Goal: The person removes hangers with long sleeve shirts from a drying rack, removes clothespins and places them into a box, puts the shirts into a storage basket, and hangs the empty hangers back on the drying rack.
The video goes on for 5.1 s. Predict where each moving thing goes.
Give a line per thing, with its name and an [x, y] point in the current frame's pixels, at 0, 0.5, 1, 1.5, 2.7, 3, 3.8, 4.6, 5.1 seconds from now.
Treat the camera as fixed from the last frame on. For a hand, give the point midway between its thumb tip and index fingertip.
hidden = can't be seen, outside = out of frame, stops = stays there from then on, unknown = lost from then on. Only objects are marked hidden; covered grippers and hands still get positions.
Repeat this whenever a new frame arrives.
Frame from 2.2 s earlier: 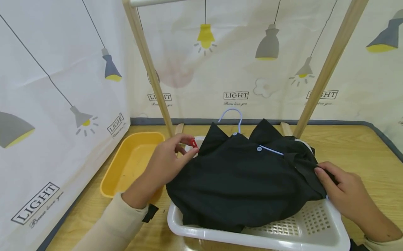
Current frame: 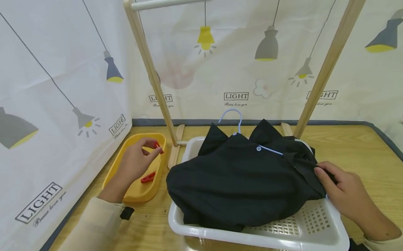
red clothespin: [159, 148] [155, 151] [152, 156] [149, 161] [152, 168] [151, 169] [147, 170] stops
left hand: [162, 145] [158, 148] [157, 153] [157, 161] [157, 165] [159, 157] [193, 153] [204, 160] [203, 160]
right hand: [309, 167] [309, 168] [309, 167] [309, 168] [310, 168] [310, 168] [309, 168] [309, 167] [303, 156]

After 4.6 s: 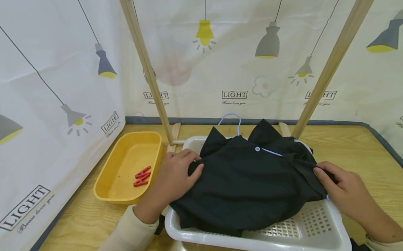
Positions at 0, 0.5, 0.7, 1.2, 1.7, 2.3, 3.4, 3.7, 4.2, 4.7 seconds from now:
light blue wire hanger: [239, 135] [239, 135] [242, 136] [247, 135] [247, 138] [246, 142] stops
left hand: [202, 161] [201, 161] [202, 161] [204, 161] [201, 163] [198, 169] [206, 162] stops
right hand: [309, 168] [304, 157] [290, 161] [286, 165] [289, 166] stops

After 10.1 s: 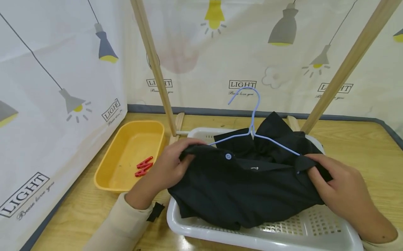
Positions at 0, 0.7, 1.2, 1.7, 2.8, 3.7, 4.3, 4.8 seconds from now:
black long sleeve shirt: [247, 176] [246, 177] [247, 179] [249, 180] [253, 179] [254, 180] [260, 179] [260, 180]
light blue wire hanger: [252, 132] [250, 134] [253, 137] [260, 140] [276, 136] [278, 137] [297, 125] [296, 124]
left hand: [202, 148] [199, 153] [196, 156] [195, 160] [192, 163] [183, 164] [194, 169] [194, 154]
right hand: [301, 161] [304, 161] [305, 162] [305, 163] [320, 154] [314, 158] [329, 150] [325, 152]

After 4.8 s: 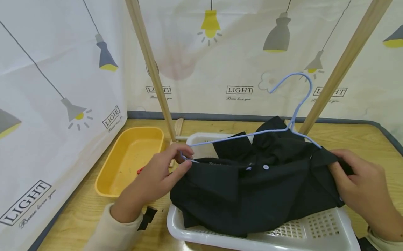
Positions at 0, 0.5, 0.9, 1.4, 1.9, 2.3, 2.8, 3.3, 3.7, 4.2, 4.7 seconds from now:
light blue wire hanger: [291, 128] [277, 136] [268, 133] [262, 131] [245, 124] [231, 120] [217, 116] [213, 111] [221, 111] [234, 108] [251, 113]
left hand: [193, 158] [199, 159] [196, 158] [190, 153] [175, 141] [164, 136] [149, 130] [149, 130] [154, 131] [165, 134] [180, 141]
right hand: [321, 155] [312, 159] [304, 159] [301, 161] [298, 164] [297, 164] [298, 167] [297, 171] [303, 159] [323, 156] [338, 157]

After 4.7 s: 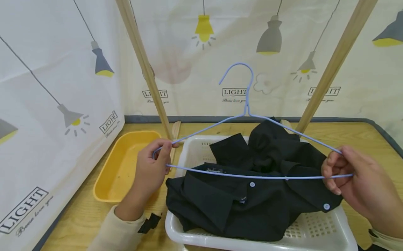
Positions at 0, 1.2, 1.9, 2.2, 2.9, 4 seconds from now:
light blue wire hanger: [247, 114] hidden [328, 28] stops
left hand: [176, 144] [204, 166] stops

